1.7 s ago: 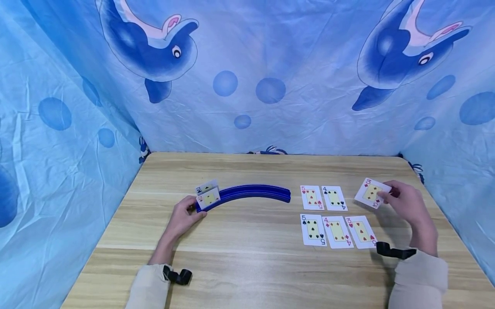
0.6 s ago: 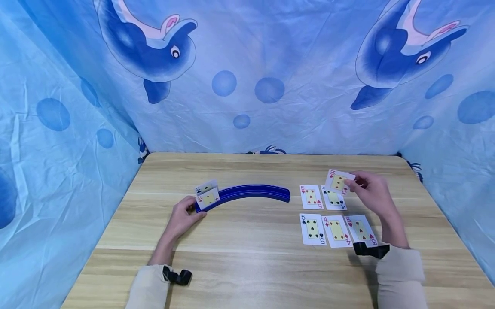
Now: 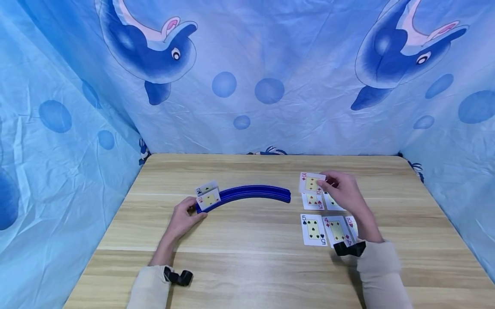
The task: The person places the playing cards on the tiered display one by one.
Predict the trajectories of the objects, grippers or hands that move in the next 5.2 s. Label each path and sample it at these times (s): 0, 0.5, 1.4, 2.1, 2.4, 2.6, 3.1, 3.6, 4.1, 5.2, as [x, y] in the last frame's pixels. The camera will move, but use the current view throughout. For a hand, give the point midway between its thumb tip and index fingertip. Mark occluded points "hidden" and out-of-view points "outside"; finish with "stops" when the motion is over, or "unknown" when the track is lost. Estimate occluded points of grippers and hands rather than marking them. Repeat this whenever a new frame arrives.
three of diamonds playing card: [312, 184] [284, 183] [256, 183] [240, 181] [236, 180] [234, 180] [231, 183] stops
right hand: [315, 181] [285, 178] [256, 179] [240, 177] [236, 176] [234, 176] [231, 179] [231, 178] [240, 176] [277, 188]

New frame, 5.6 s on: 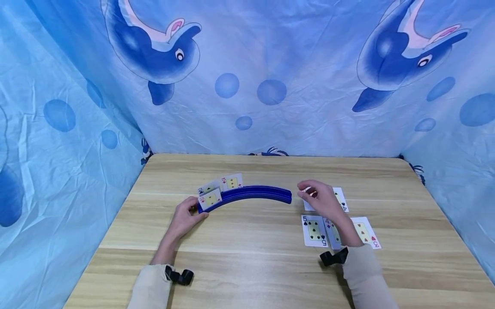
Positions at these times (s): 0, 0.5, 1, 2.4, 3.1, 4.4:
right hand: [295, 190] [319, 196] [335, 202] [357, 237] [355, 241] [357, 231]

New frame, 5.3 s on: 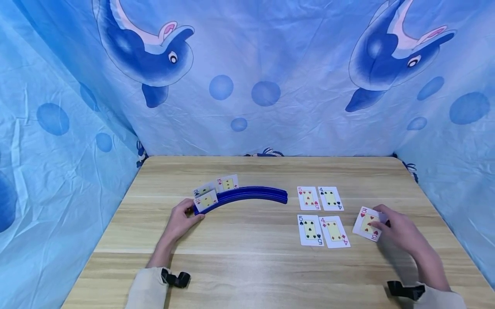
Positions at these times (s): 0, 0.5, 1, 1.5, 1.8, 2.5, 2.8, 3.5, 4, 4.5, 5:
three of hearts playing card: [368, 224] [368, 219] [355, 211] [328, 201] [306, 194] [270, 189] [259, 187] [240, 186] [232, 190] stops
right hand: [371, 221] [372, 217] [360, 208] [329, 198] [307, 190] [271, 184] [260, 183] [242, 182] [233, 186] stops

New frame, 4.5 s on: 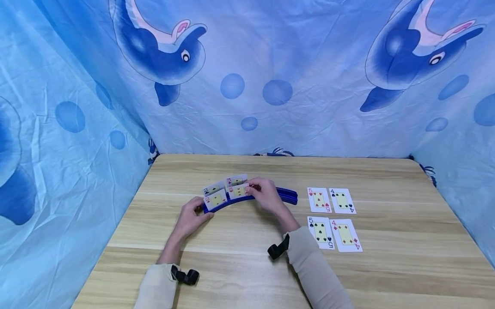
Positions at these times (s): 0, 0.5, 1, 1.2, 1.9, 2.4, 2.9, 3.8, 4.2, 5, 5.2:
right hand: [240, 188] [241, 188] [247, 182] [250, 180] [277, 181] [307, 182] [328, 185] [338, 198] [334, 204] stops

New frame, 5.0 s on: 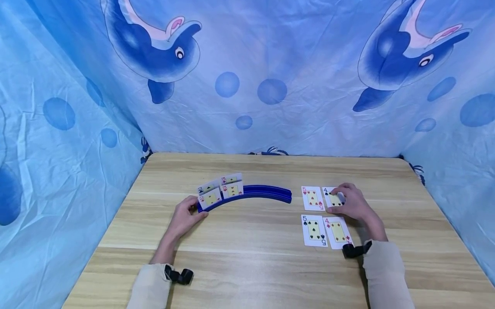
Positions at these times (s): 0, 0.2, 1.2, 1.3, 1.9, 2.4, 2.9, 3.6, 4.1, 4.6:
four of spades playing card: [335, 198] [335, 198] [334, 198] [334, 198] [337, 196] [339, 195] [343, 196] [347, 187] [338, 184] [315, 178]
right hand: [327, 202] [327, 202] [327, 203] [327, 203] [329, 194] [333, 194] [345, 190] [351, 184] [341, 181] [317, 177]

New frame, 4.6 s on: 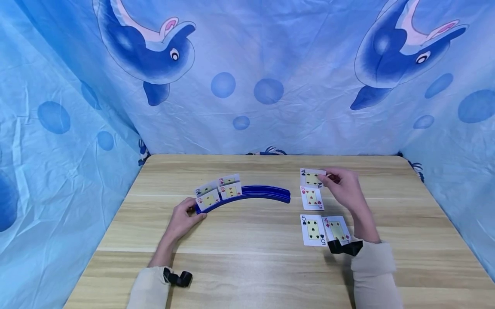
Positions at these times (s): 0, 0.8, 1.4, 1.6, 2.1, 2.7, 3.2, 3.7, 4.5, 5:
four of spades playing card: [312, 179] [277, 176] [261, 176] [256, 177] [254, 179] stops
right hand: [315, 177] [279, 173] [263, 175] [258, 175] [255, 176] [255, 178] [257, 174] [266, 169] [292, 174] [311, 182]

